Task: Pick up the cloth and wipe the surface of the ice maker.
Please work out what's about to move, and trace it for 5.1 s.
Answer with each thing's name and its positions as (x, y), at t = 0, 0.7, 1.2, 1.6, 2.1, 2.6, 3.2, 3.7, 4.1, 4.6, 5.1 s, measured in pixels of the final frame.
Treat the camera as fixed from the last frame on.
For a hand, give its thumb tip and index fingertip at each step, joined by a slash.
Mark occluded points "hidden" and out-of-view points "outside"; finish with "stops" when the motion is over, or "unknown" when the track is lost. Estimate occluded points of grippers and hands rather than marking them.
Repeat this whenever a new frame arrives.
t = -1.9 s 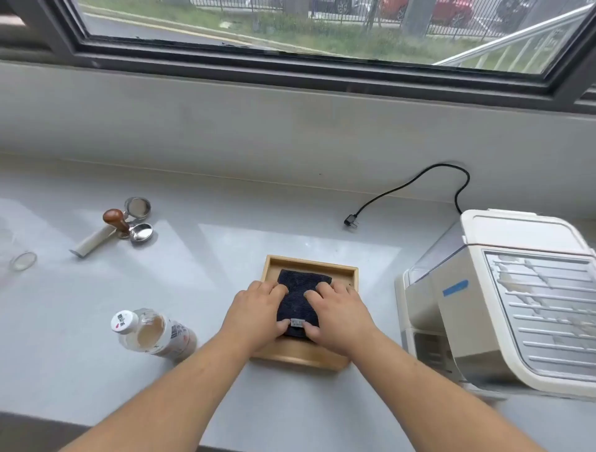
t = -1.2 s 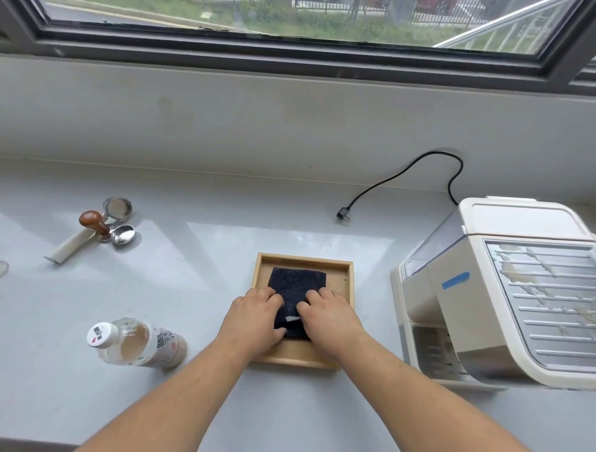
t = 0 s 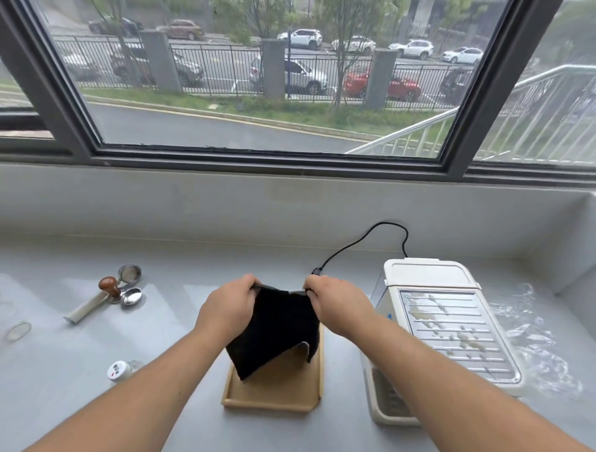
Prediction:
dark navy cloth: (275, 326) (335, 268) (404, 260) (434, 264) (431, 280) (419, 277) (443, 311) (461, 361) (471, 334) (445, 279) (419, 263)
left hand: (250, 286)/(258, 289) (332, 214)/(334, 217) (400, 228)/(385, 210) (436, 289)/(413, 241) (463, 322)/(414, 258) (460, 325)/(409, 259) (467, 301)/(438, 268) (466, 290)/(428, 267) (466, 296)/(430, 270) (464, 297)/(429, 271) (437, 281)/(418, 260)
right hand: (312, 287)/(309, 292) (332, 255)/(329, 249) (423, 235)/(406, 218) (478, 241)/(456, 231) (463, 275)/(443, 257) (432, 290)/(411, 273) (458, 340)/(442, 333) (498, 390)/(451, 358) (508, 356)/(470, 327) (461, 294)/(442, 276) (425, 290)/(411, 286)

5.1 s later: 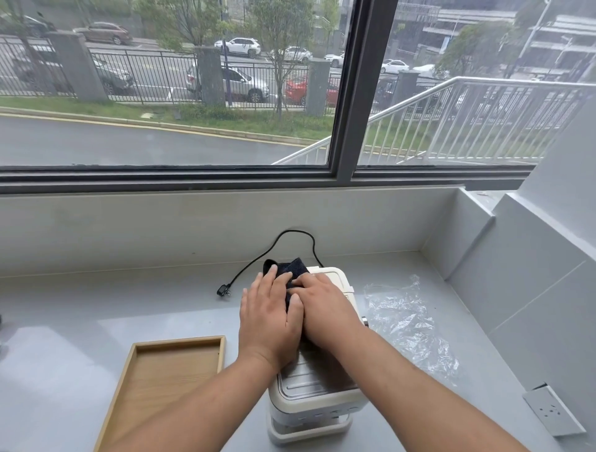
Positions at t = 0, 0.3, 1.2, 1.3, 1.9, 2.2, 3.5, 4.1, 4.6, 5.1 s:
dark navy cloth: (289, 275) (294, 301) (335, 365) (345, 355) (330, 286) (306, 280) (254, 324) (258, 327) (260, 333) (259, 356)
left hand: (294, 294)/(288, 272) (297, 294)/(295, 283) (311, 310)/(305, 297) (309, 309)/(304, 296) (309, 313)/(306, 297) (308, 314)/(300, 305) (258, 322)/(260, 307) (251, 331)/(256, 320) (247, 334)/(255, 326) (247, 363)/(254, 355)
right hand: (293, 302)/(283, 299) (300, 335)/(286, 329) (367, 397)/(338, 367) (375, 383)/(349, 353) (348, 301)/(338, 288) (323, 287)/(309, 273) (282, 311)/(285, 288) stops

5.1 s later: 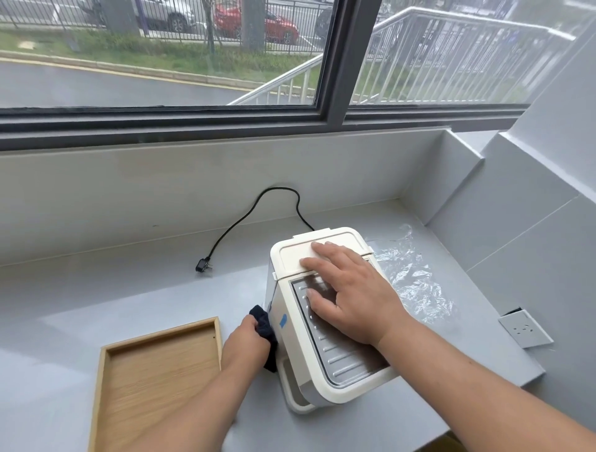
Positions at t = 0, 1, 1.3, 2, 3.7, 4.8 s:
dark navy cloth: (265, 334) (289, 397) (310, 412) (363, 397) (368, 376) (362, 341)
left hand: (253, 343)/(258, 333) (288, 391)/(277, 392) (313, 410)/(295, 406) (363, 392)/(360, 396) (446, 294)/(437, 280) (391, 283)/(356, 253)
right hand: (310, 291)/(305, 263) (317, 293)/(308, 263) (336, 286)/(329, 261) (385, 395)/(376, 380) (391, 365)/(381, 356) (366, 336)/(363, 328)

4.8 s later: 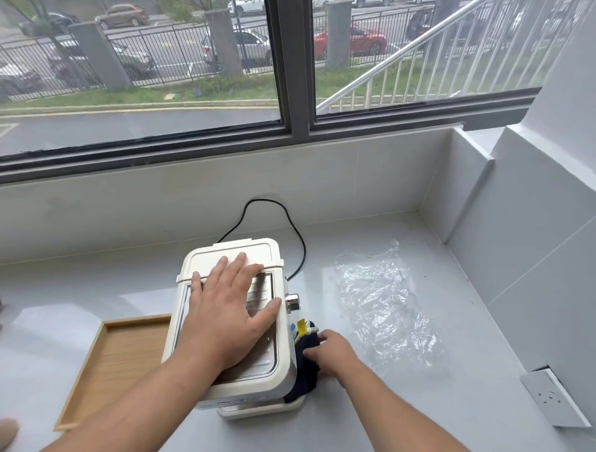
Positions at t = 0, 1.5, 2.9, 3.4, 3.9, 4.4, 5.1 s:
dark navy cloth: (305, 362) (299, 275) (268, 261) (259, 304) (256, 315) (252, 323) (226, 296)
left hand: (274, 297)/(259, 264) (276, 297)/(260, 264) (225, 301)/(221, 271) (180, 337)/(183, 310) (172, 356)/(191, 314) (224, 315)/(244, 258) (349, 308)/(352, 248)
right hand: (310, 357)/(312, 348) (294, 270)/(287, 261) (221, 291)/(204, 282) (183, 321)/(175, 309) (181, 336)/(161, 321) (235, 297)/(254, 273) (369, 299)/(408, 254)

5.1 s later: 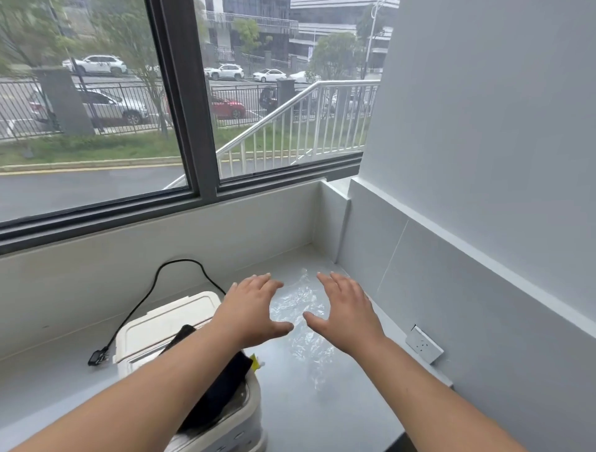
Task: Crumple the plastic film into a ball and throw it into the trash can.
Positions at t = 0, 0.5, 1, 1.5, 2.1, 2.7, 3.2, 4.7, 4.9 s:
clear plastic film: (304, 324) (304, 324) (304, 324) (304, 324) (316, 321) (317, 283) (319, 272) (308, 294) (305, 316)
left hand: (293, 324)/(281, 279) (323, 318)/(311, 279) (328, 321)/(313, 286) (324, 329)/(311, 295) (332, 341)/(320, 301) (330, 318)/(316, 273) (310, 285)/(320, 278) (321, 340)/(326, 250) (319, 346)/(319, 254)
right hand: (305, 312)/(321, 272) (334, 314)/(347, 280) (324, 323)/(333, 288) (324, 331)/(336, 298) (343, 332)/(333, 311) (331, 298)/(324, 291) (325, 265)/(326, 284) (306, 248)/(275, 257) (304, 267)/(279, 288)

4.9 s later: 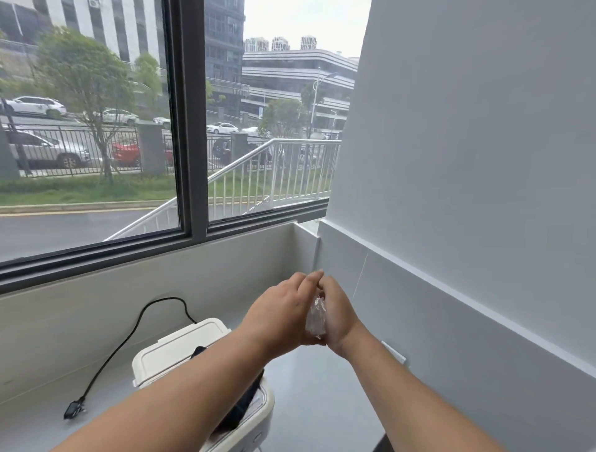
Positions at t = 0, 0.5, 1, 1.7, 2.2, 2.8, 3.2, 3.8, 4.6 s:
clear plastic film: (317, 314) (379, 330) (447, 352) (464, 409) (447, 448) outside outside outside outside
left hand: (326, 339)/(320, 270) (381, 342)/(362, 325) (451, 380)/(430, 334) (432, 421)/(417, 383) (406, 434)/(398, 401) (398, 430)/(392, 404) (398, 429)/(391, 403) (398, 430)/(391, 404) (410, 429)/(394, 403)
right hand: (314, 278)/(298, 293) (377, 303)/(348, 310) (427, 348)/(428, 339) (448, 417)/(456, 408) outside/(444, 451) outside outside outside outside/(432, 446)

